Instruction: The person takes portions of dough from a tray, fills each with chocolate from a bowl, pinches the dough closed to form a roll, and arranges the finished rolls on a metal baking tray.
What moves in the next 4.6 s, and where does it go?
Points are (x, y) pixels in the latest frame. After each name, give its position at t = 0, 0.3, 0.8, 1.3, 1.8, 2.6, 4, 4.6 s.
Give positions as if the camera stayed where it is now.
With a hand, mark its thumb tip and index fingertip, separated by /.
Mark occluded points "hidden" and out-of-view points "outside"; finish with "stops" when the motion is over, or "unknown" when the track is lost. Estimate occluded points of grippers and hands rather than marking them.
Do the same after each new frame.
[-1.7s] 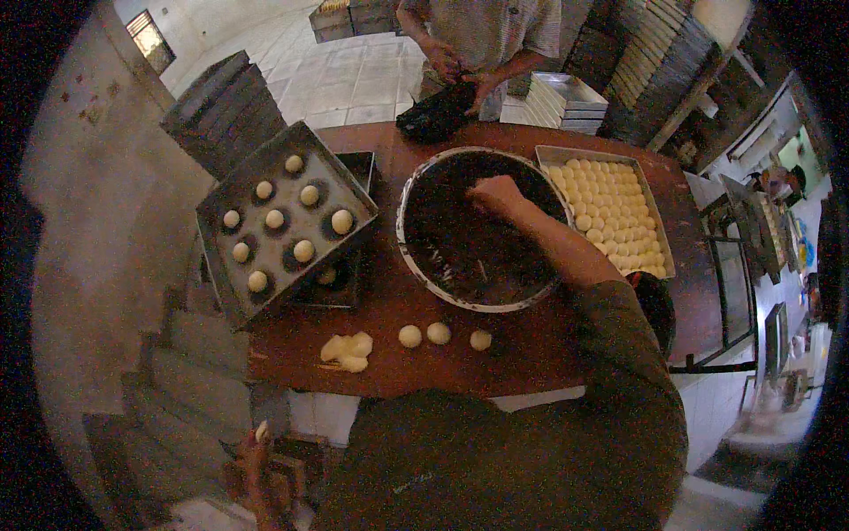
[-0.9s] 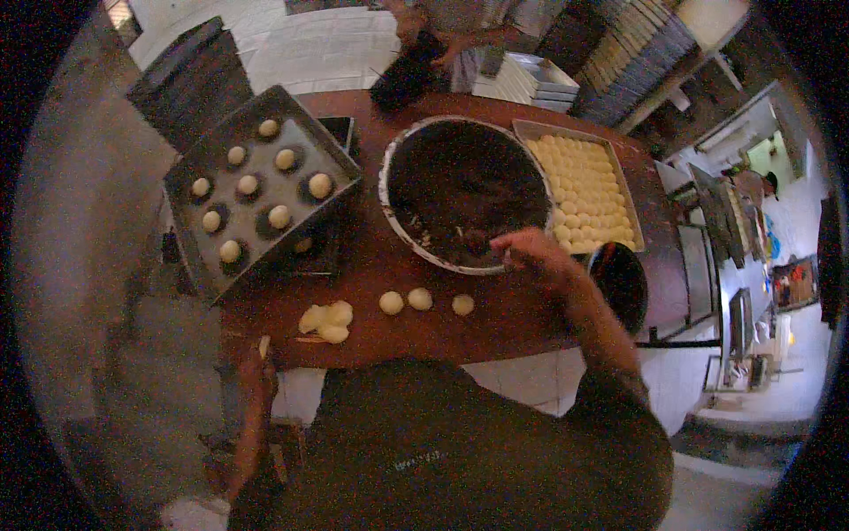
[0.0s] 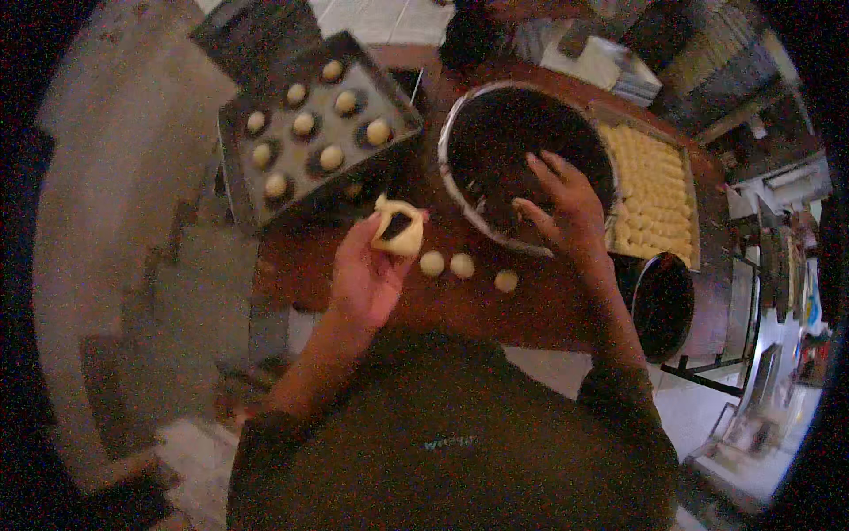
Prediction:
pale dough piece: (397, 228) (418, 256) (425, 265) (438, 265) (559, 322) (561, 292) (552, 287) (552, 287)
pale dough piece: (350, 265) (350, 265) (350, 265) (350, 265) (359, 265) (303, 264) (267, 291) (293, 273)
left hand: (375, 219)/(397, 207) (411, 269)/(427, 244) (410, 265)/(414, 235) (474, 279)/(477, 256) (361, 297)/(370, 252) (292, 270)/(291, 257) (257, 285)/(257, 279) (294, 279)/(288, 275)
right hand: (526, 209)/(530, 182) (433, 272)/(427, 236) (441, 277)/(440, 253) (458, 303)/(460, 272) (551, 317)/(563, 306) (550, 294)/(563, 285) (542, 190)/(547, 187) (564, 206)/(552, 209)

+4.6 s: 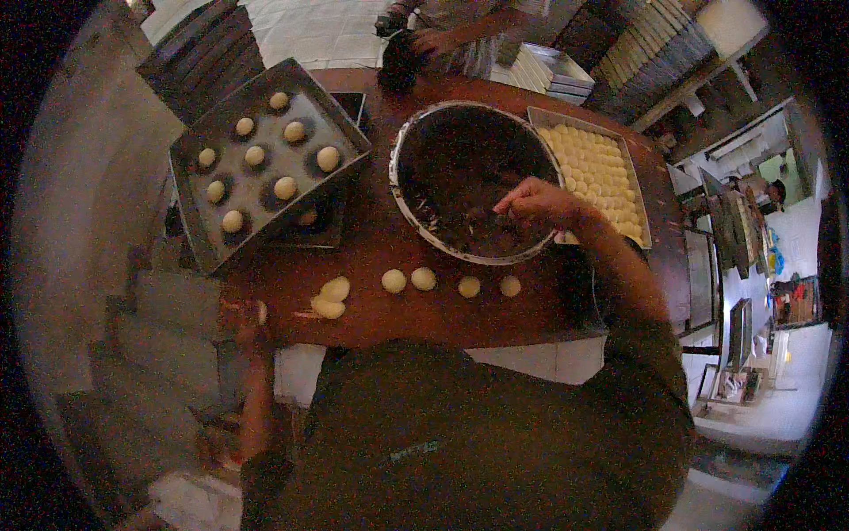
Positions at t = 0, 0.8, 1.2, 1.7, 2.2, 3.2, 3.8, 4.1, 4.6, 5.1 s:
pale dough piece: (259, 312) (346, 245) (398, 278) (377, 281) (377, 285) (387, 279) (398, 300) (514, 342) (523, 300) (518, 321)
pale dough piece: (328, 308) (328, 308) (328, 308) (328, 308) (328, 308) (328, 308) (328, 308) (328, 308) (319, 307) (303, 320)
small chocolate-coated spoon: (488, 212) (511, 229) hidden hidden hidden hidden hidden hidden hidden hidden
left hand: (261, 317)/(254, 314) (299, 230)/(340, 224) (364, 278)/(389, 263) (369, 287)/(367, 260) (367, 279)/(383, 266) (389, 308)/(372, 258) (416, 295)/(404, 301) (364, 325)/(338, 272) (339, 321)/(300, 283) (303, 329)/(297, 313)
right hand: (512, 212)/(501, 217) (510, 225)/(511, 219) (412, 294)/(398, 268) (384, 293)/(378, 270) (399, 304)/(392, 283) (403, 299)/(398, 269) (419, 360)/(419, 305) (508, 342)/(518, 332) (517, 298)/(527, 292) (511, 314)/(522, 301)

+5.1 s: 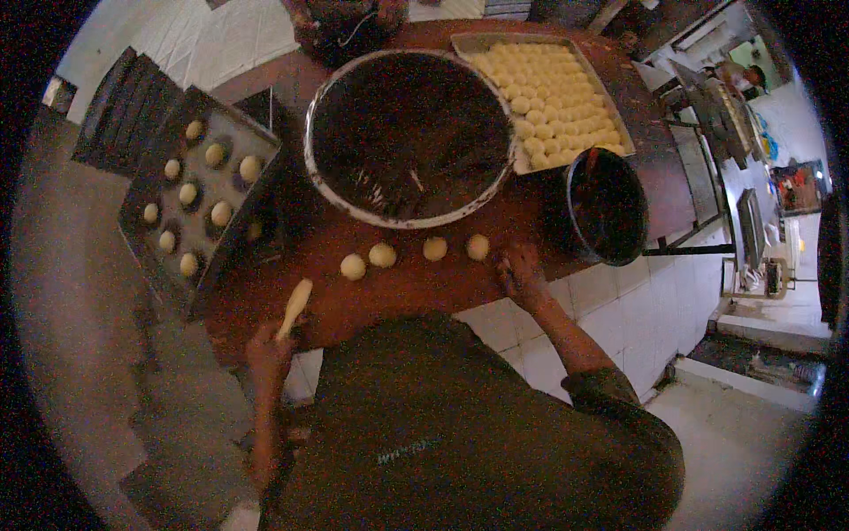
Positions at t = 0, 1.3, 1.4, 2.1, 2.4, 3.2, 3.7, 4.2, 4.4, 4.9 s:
pale dough piece: (507, 265) (511, 219) stops
pale dough piece: (287, 327) (265, 313) (262, 315) (314, 286) (315, 288) (304, 306) (321, 269) (293, 271) (308, 276) (306, 288)
pale dough piece: (300, 295) (404, 296) stops
small chocolate-coated spoon: hidden hidden hidden (418, 125) (449, 126) (460, 169) (327, 258) (467, 168) (465, 173) (459, 192)
left hand: (288, 337)/(278, 322) (277, 318)/(256, 312) (276, 322)/(255, 313) (321, 285)/(297, 270) (324, 285)/(298, 271) (306, 301)/(293, 281) (282, 264)/(317, 249) (252, 279)/(287, 255) (281, 286)/(298, 264) (312, 297)/(303, 274)
right hand: (499, 259)/(506, 242) (405, 248)/(405, 228) (424, 213)/(426, 199) (430, 130)/(425, 120) (454, 144)/(452, 139) (469, 167)/(464, 176) (363, 275)/(332, 252) (457, 159)/(455, 142) (357, 258)/(337, 232) (325, 296)/(309, 281)

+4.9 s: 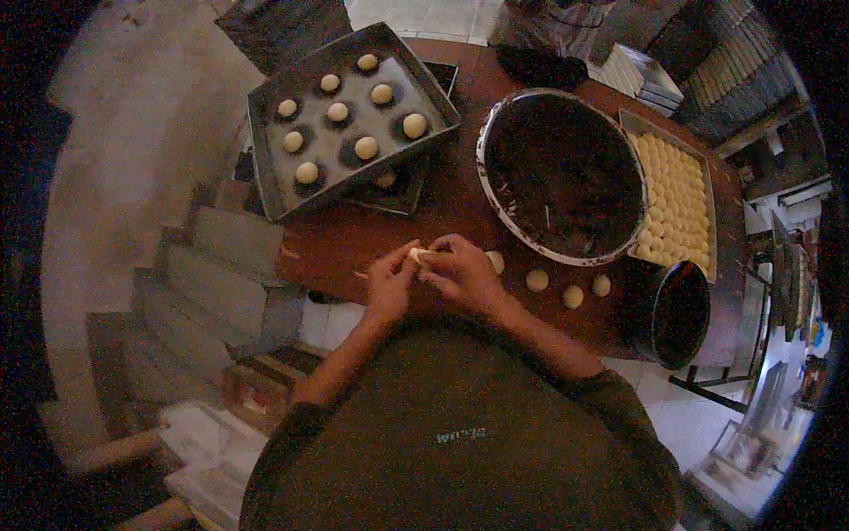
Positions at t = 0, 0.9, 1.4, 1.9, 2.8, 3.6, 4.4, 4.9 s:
pale dough piece: (419, 256) (432, 259) (407, 262) (370, 268) (394, 275) (441, 226) (452, 207) (452, 207)
pale dough piece: (490, 306) (490, 306) (490, 306) (490, 306) (490, 306) (490, 306) (396, 260) (379, 257)
small chocolate-coated spoon: (592, 246) (592, 246) (592, 246) (592, 246) (592, 246) (592, 246) (592, 246) (600, 210)
left hand: (416, 266)/(414, 243) (421, 269)/(425, 246) (421, 268)/(413, 244) (404, 277)/(392, 262) (335, 251)/(302, 238) (330, 248)/(298, 236) (392, 260)/(388, 244) (387, 263)/(365, 238)
right hand: (431, 271)/(424, 252) (433, 274)/(432, 251) (425, 288)/(416, 265) (398, 296)/(387, 268) (396, 274)/(398, 259) (437, 237)/(445, 212) (494, 259)/(510, 251) (607, 223)/(607, 217)

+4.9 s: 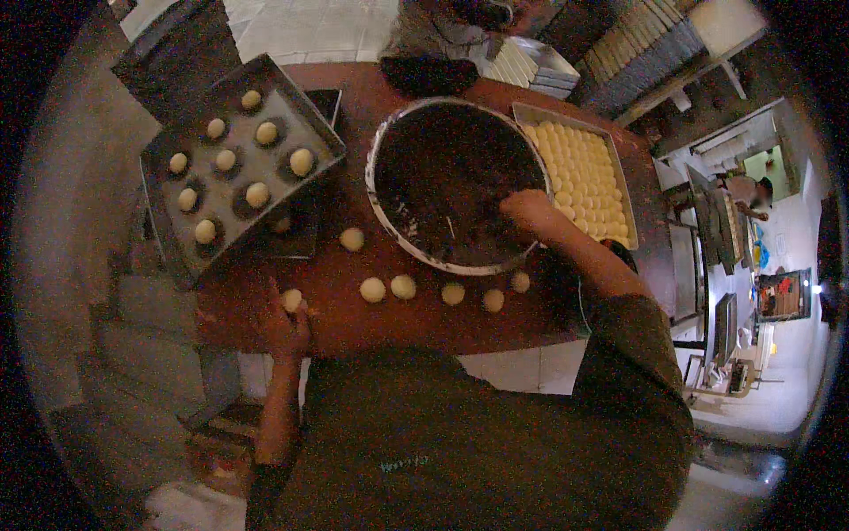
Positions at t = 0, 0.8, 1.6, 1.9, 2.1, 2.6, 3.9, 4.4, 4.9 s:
pale dough piece: (292, 301) (256, 354) (298, 340) (381, 275) (383, 269) (339, 287) (306, 301) (342, 330) (311, 301)
small chocolate-coated spoon: (501, 206) (463, 200) (486, 239) (398, 253) (404, 266) hidden hidden hidden hidden
left hand: (301, 305)/(274, 285) (262, 354)/(255, 338) (302, 340)/(290, 323) (340, 264)/(368, 258) (339, 247)/(376, 241) (306, 284)/(329, 268) (342, 288)/(329, 270) (283, 311)/(252, 290) (273, 290)/(231, 293)
right hand: (511, 216)/(510, 210) (473, 202)/(476, 196) (506, 238)/(493, 240) (431, 283)/(418, 248) (445, 290)/(431, 260) (428, 258)/(429, 230) (338, 313)/(329, 295) (337, 324)/(328, 304) (312, 307)/(308, 290)

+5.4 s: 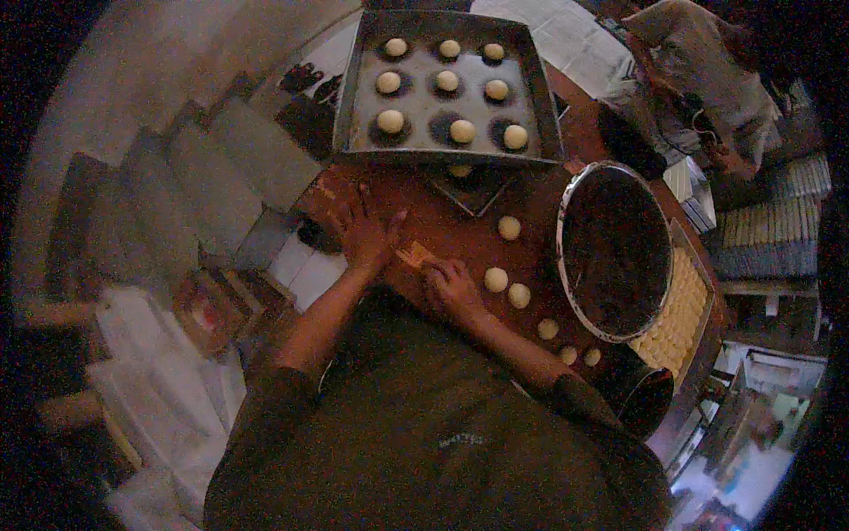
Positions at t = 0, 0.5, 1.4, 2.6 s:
pale dough piece: (435, 275) (455, 282) (502, 292) (502, 292)
left hand: (403, 212)/(362, 184) (405, 221)/(362, 187) (417, 223)/(397, 183) (431, 236)/(416, 191)
right hand: (426, 279)/(428, 264) (449, 297)/(457, 272) (444, 268)/(461, 242) (446, 276)/(464, 256)

